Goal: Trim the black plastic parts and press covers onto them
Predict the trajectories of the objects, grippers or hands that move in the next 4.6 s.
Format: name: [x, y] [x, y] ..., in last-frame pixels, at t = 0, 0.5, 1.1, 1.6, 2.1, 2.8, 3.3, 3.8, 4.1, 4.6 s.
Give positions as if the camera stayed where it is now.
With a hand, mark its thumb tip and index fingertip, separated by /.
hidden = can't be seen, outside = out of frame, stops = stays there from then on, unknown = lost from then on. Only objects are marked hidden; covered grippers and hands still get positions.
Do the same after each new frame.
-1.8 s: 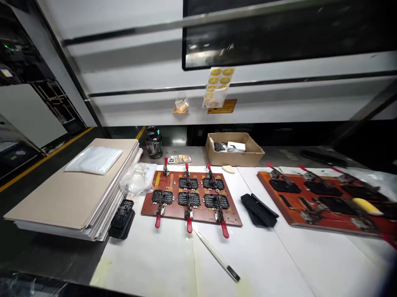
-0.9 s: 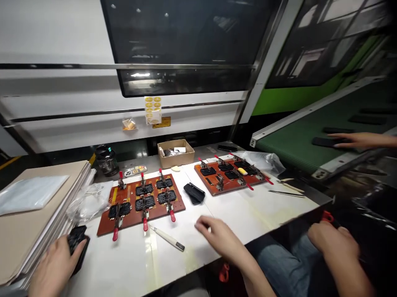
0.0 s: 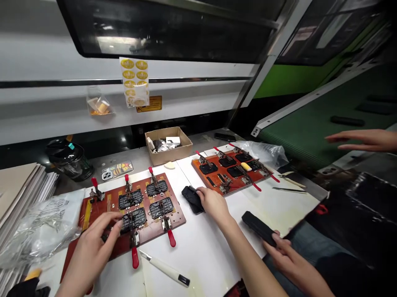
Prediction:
black plastic part: [192, 198] [190, 208] [89, 284] [84, 225] [96, 242] [99, 205] [100, 209] [98, 209] stops
left hand: [120, 223]/[120, 217] [138, 275]/[140, 253] [82, 267]/[85, 268] [67, 224]/[77, 215] [68, 268]/[83, 247] [90, 212]/[88, 203] [90, 214]/[93, 202] [90, 212]/[93, 202] [91, 211]/[94, 203] [123, 232]/[128, 222]
right hand: [198, 191]/[197, 191] [191, 204]/[187, 208] [80, 265]/[90, 262] [69, 218]/[86, 223] [76, 253]/[94, 242] [98, 207]/[110, 203] [87, 178]/[97, 180] [89, 183]/[98, 187] [168, 194]/[171, 187] [167, 235]/[172, 248]

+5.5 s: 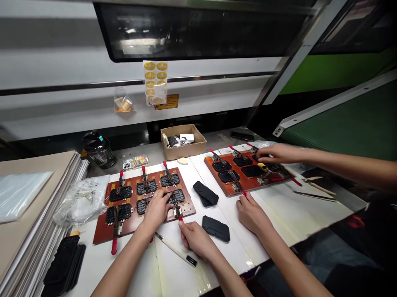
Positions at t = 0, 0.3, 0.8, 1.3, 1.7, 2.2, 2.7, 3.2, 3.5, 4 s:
black plastic part: [175, 197] [175, 198] [139, 253] [137, 265] [136, 274] stops
black plastic part: [143, 206] [143, 206] [143, 206] [143, 206] [143, 206] [149, 205] [148, 204] [104, 268] [102, 271] [98, 276]
stack of black plastic covers: [65, 265] [65, 265] [65, 265] [65, 265] [65, 265] [65, 265] [65, 265] [65, 265] [65, 265] [72, 256]
left hand: [171, 203]/[173, 195] [170, 203]/[173, 193] [136, 226]/[136, 220] unknown
right hand: [179, 218]/[183, 239] [205, 206]/[189, 202] [143, 233]/[149, 232] [155, 181]/[160, 182] [147, 225]/[155, 236] [146, 230]/[145, 248] [149, 193]/[142, 192] [132, 192]/[136, 196] [147, 149]/[150, 146] [131, 162]/[139, 158]

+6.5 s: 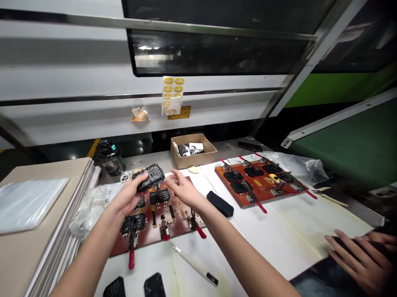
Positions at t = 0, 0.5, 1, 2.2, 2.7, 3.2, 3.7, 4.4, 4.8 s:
black plastic part: [154, 286] [154, 286] [154, 286] [154, 286] [154, 286] [154, 286] outside [156, 291] [151, 293]
black plastic part: [115, 289] [115, 289] [115, 289] [115, 289] [115, 289] [115, 289] [122, 286] [133, 283] [132, 291]
black plastic part: [133, 224] [133, 224] [133, 224] [133, 223] [102, 246] outside outside stops
stack of black plastic covers: [150, 177] [169, 161] stops
black plastic part: [233, 242] [233, 242] [233, 242] [233, 242] [233, 242] [233, 242] [233, 242] [233, 242] [234, 217]
red-handled toggle clamp: [132, 251] [132, 251] [132, 251] hidden hidden [130, 238] stops
left hand: [148, 174]/[150, 175] [169, 156]/[168, 158] [164, 157]/[161, 161] [124, 229]/[130, 221] [96, 243]/[86, 223] outside [154, 273]/[157, 269] outside/[170, 270] [170, 254]/[173, 244]

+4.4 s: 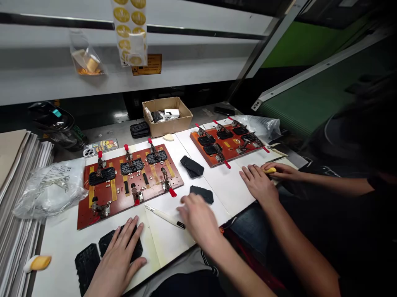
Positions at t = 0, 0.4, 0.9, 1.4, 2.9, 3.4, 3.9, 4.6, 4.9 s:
black plastic part: [109, 243] [108, 249] [106, 257] stops
black plastic part: [202, 194] [203, 174] [163, 170] [163, 174] stops
black plastic part: [192, 166] [192, 166] [192, 166] [192, 166] [138, 182] stops
black plastic part: hidden hidden hidden [188, 168] [188, 168] [188, 168] [188, 168] [191, 165] [168, 157]
left hand: [140, 258]/[142, 227] [137, 216]/[141, 207] [158, 178]/[160, 169] [159, 180]/[160, 169] [128, 190]/[128, 181] [130, 190]/[127, 184] [132, 190]/[129, 182] [87, 205]/[95, 197] [91, 207]/[96, 201]
right hand: [180, 211]/[181, 205] [209, 174]/[205, 171] [166, 163]/[166, 163] [169, 197]/[178, 208] [131, 183]/[144, 196] unknown

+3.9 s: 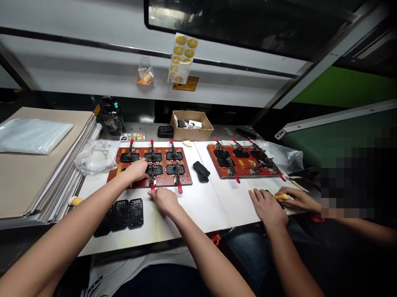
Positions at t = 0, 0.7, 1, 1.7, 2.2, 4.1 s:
black plastic part: [201, 169] [204, 169] [187, 154] [124, 168] [127, 170] [133, 166]
left hand: [152, 172]/[150, 166] [119, 171]/[124, 169] [121, 174]/[124, 172] [120, 171]/[122, 160] [121, 172]/[123, 164] [180, 138]/[178, 141]

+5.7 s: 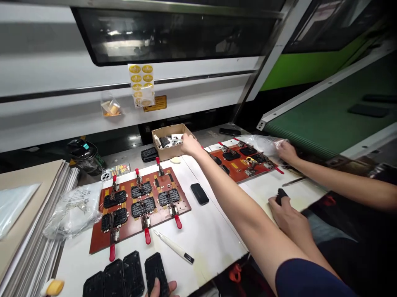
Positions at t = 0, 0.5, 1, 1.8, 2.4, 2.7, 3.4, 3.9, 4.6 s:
black plastic part: [200, 194] [205, 192] [180, 198] [172, 180] [166, 181] stops
white craft knife: [174, 247] [174, 247] [174, 247] [174, 247] [174, 247] [174, 247] [174, 247] [174, 247] [171, 262]
right hand: [181, 145]/[183, 142] [208, 191]/[207, 194] [178, 202]/[184, 182] [175, 173]/[177, 181] [167, 159]/[172, 165] [156, 161]/[162, 163] [155, 164]/[161, 164] [174, 215]/[177, 232] [169, 269]/[169, 271]

